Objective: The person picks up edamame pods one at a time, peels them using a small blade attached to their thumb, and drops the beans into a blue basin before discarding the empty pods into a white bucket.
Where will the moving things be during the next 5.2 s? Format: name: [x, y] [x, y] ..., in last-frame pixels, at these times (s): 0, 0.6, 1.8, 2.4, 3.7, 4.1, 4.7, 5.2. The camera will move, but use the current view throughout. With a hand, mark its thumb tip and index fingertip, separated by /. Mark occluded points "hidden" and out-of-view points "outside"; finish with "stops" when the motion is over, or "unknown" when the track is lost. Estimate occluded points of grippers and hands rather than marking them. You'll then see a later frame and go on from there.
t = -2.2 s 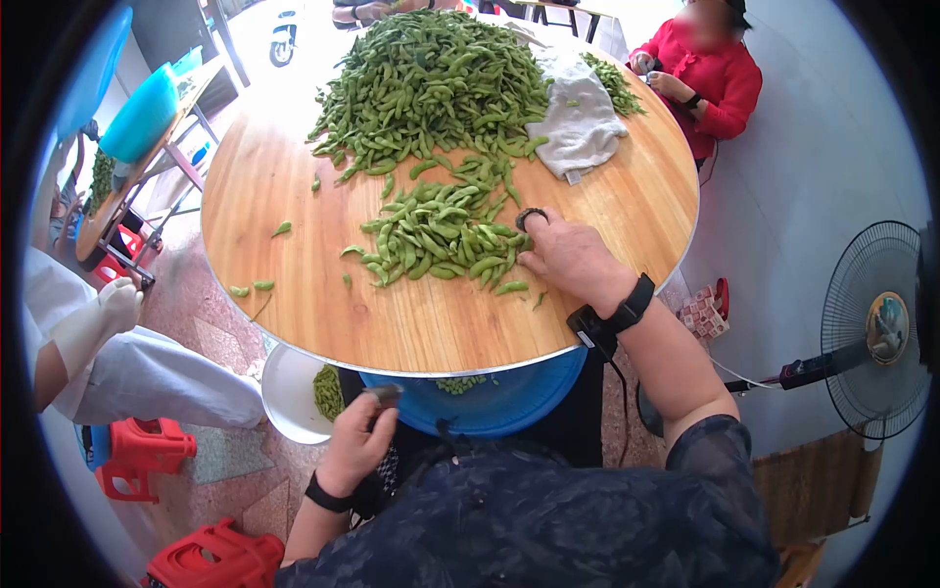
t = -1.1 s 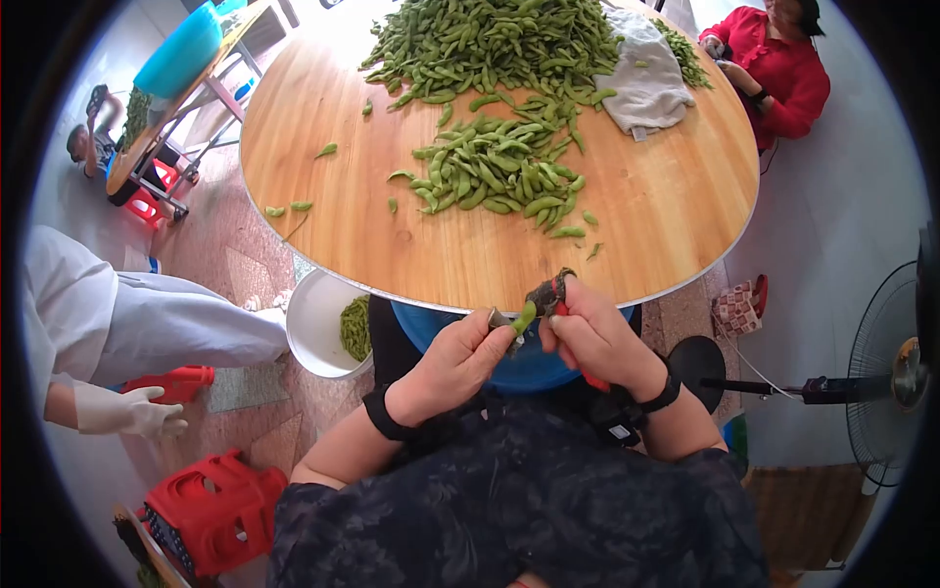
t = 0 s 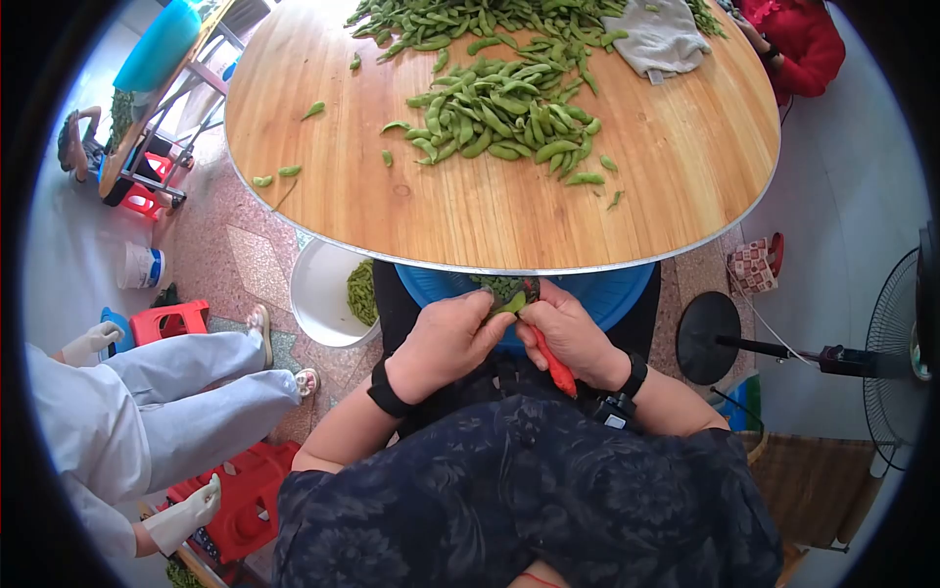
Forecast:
red-handled peeling blade: [552, 362] [571, 349] [569, 312] hidden [590, 332] [567, 366] [552, 357] [531, 311]
green edamame pod: [511, 304] [517, 301] [535, 320] hidden hidden hidden hidden hidden
green edamame pod: [585, 179] [585, 179] [585, 179] [575, 172] [535, 284] [515, 323] [506, 304] [510, 312]
left hand: [505, 321]/[484, 317] [511, 309]/[514, 322] [517, 321]/[521, 315] [387, 321]/[387, 295] [527, 305]/[505, 310] [499, 326]/[500, 354] [499, 309]/[493, 331] [500, 323]/[489, 327]
right hand: [522, 309]/[512, 312] [535, 299]/[530, 309] [555, 322]/[565, 305] [596, 179]/[604, 163] [560, 293]/[547, 294] [528, 330]/[515, 327] [516, 312]/[515, 308] [517, 319]/[530, 306]

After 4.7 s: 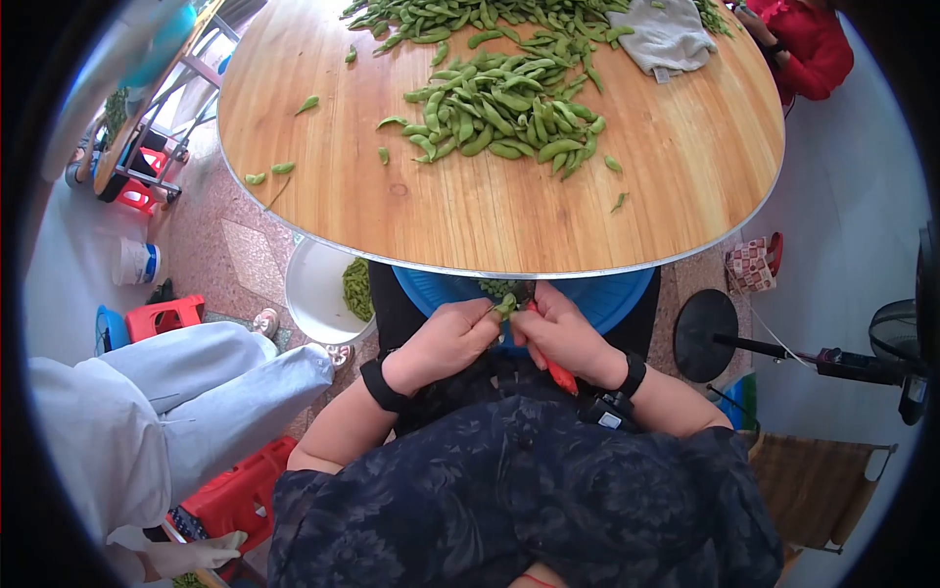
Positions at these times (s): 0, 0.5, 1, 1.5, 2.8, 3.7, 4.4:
red-handled peeling blade: [552, 362] [530, 314] [542, 299] hidden [560, 273] [551, 293] [589, 265]
green edamame pod: [505, 306] [509, 314] [499, 312] [411, 297] hidden hidden hidden
green edamame pod: [613, 163] [613, 163] [613, 163] [613, 163] [528, 278] [530, 303] hidden
left hand: [499, 313]/[492, 334] [499, 326]/[487, 330] [492, 322]/[480, 335] [415, 308]/[400, 322] [521, 294]/[518, 305] [521, 313]/[532, 323] [338, 289]/[326, 299]
right hand: [515, 315]/[515, 310] [517, 322]/[530, 308] [530, 309]/[539, 298] [551, 328]/[559, 309] [554, 283]/[546, 272] [539, 305]/[531, 291] [569, 274]/[585, 245]

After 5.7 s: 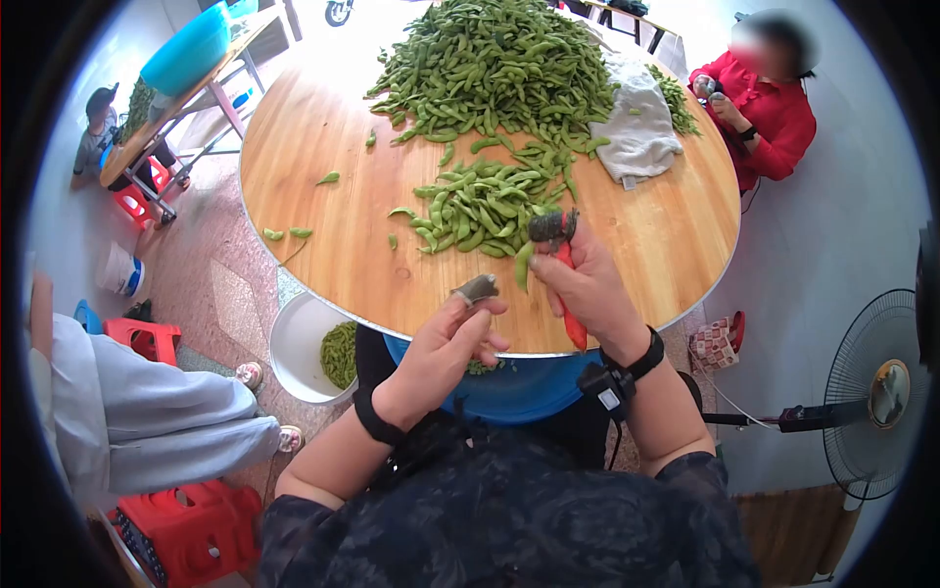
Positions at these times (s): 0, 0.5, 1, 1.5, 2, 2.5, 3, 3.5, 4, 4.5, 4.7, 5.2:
red-handled peeling blade: [568, 294] [554, 364] [524, 370] [525, 433] [519, 426] [512, 404] [506, 382] [520, 376] [538, 367] [563, 355] [569, 386] [558, 413]
green edamame pod: [523, 265] [496, 332] [496, 371] [476, 398] [475, 373] [476, 393] [483, 385] [390, 356] hidden hidden hidden hidden
green edamame pod: hidden hidden hidden hidden hidden hidden hidden hidden hidden [527, 343] [521, 344] [516, 375]
left hand: [480, 310]/[498, 297] [504, 350]/[507, 356] [498, 396]/[459, 401] [476, 427]/[462, 447] [468, 378]/[461, 401] [473, 393]/[464, 411] [481, 389]/[468, 405] [381, 368]/[375, 382] [414, 373]/[425, 373] [515, 351]/[513, 376] [514, 359]/[511, 380] [507, 392]/[482, 400]
right hand: [532, 260]/[534, 239] [538, 336]/[522, 321] [524, 377]/[515, 373] [490, 406]/[477, 403] [487, 381]/[481, 382] [488, 387]/[496, 384] [494, 386]/[502, 378] [522, 398]/[525, 390] [559, 264]/[560, 253] [548, 349]/[537, 320] [554, 349]/[534, 340] [533, 379]/[519, 379]

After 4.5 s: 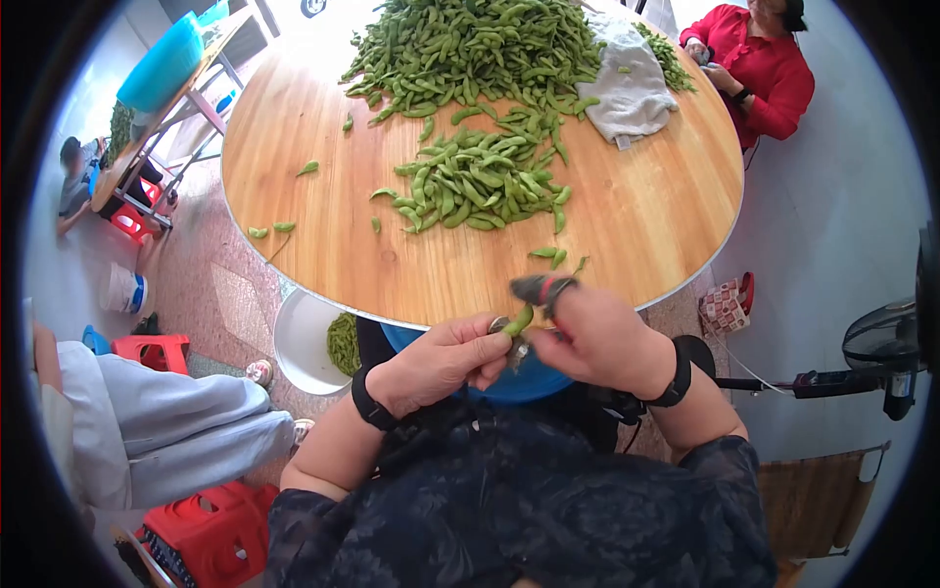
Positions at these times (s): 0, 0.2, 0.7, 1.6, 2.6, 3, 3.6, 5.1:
red-handled peeling blade: [558, 332] [568, 364] [559, 394] [522, 397] [564, 313] [583, 270] [538, 337] hidden
green edamame pod: [519, 322] [515, 323] [513, 356] [478, 350] hidden hidden hidden hidden
green edamame pod: [558, 259] [558, 259] [558, 259] [558, 259] [558, 269] [555, 268] [508, 337] [507, 380]
left hand: [507, 331]/[508, 358] [507, 338]/[507, 361] [504, 374]/[479, 384] [471, 354]/[464, 373] [345, 366]/[344, 365] [470, 343]/[480, 345] [502, 346]/[501, 364] [506, 364]/[504, 385]
right hand: [542, 326]/[527, 296] [550, 325]/[528, 317] [530, 358]/[515, 359] [491, 365]/[491, 357] [572, 279]/[578, 265] [566, 270]/[566, 246] [536, 347]/[532, 332] [534, 375]/[531, 361]

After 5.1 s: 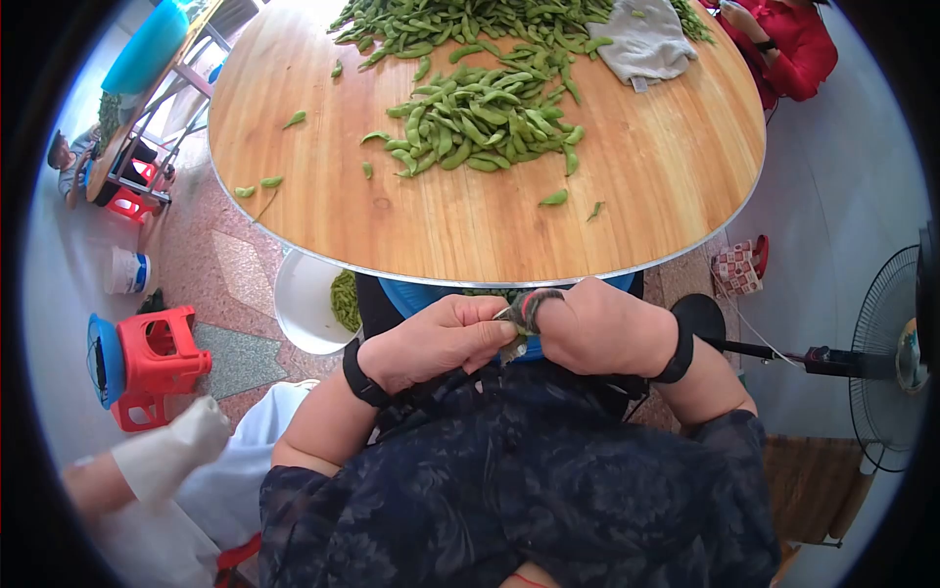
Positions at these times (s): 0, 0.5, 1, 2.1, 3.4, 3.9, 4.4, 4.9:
red-handled peeling blade: hidden hidden hidden hidden hidden [582, 247] [569, 334] [553, 370]
green edamame pod: [513, 338] [388, 311] hidden hidden hidden hidden hidden hidden
green edamame pod: [554, 198] [554, 198] [504, 269] [509, 307] hidden hidden hidden hidden
green edamame pod: hidden hidden hidden hidden hidden [529, 270] [513, 278] [497, 323]
left hand: [512, 321]/[509, 345] [381, 326]/[366, 335] [436, 301]/[456, 306] [492, 310]/[487, 327] [336, 313]/[327, 280] [523, 293]/[509, 305] [505, 304]/[481, 319] [482, 347]/[481, 368]
right hand: [543, 334]/[540, 319] [552, 328]/[557, 305] [531, 271]/[502, 230] [526, 314]/[516, 298] [587, 135]/[587, 118] [545, 251]/[548, 209] [540, 293]/[523, 288] [507, 328]/[494, 328]

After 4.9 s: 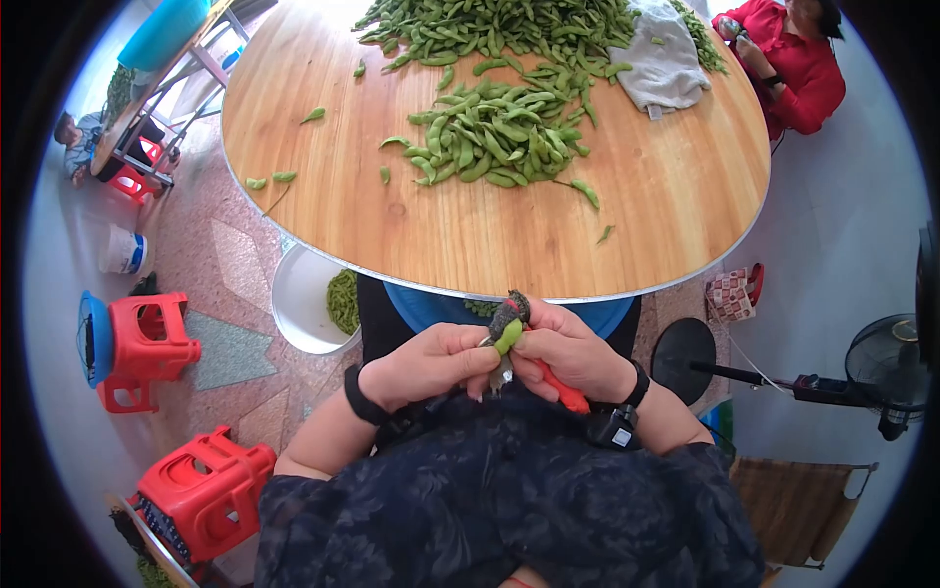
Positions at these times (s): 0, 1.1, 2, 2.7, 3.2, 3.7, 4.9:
red-handled peeling blade: [560, 385] hidden [604, 264] [572, 354] [567, 392] [528, 384] hidden
green edamame pod: [508, 337] [483, 329] hidden hidden hidden hidden hidden
green edamame pod: [585, 193] [585, 193] [562, 219] [519, 304] [514, 351] [485, 327] hidden
left hand: [491, 359]/[489, 380] [471, 343]/[462, 349] [494, 316]/[500, 297] [511, 326]/[495, 334] [497, 359]/[489, 377] [470, 323]/[470, 352] [326, 312]/[323, 306]
right hand: [517, 342]/[505, 341] [507, 316]/[507, 298] [572, 233]/[571, 201] [546, 317]/[529, 311] [526, 352]/[511, 349] [497, 336]/[487, 339] [558, 332]/[562, 319]

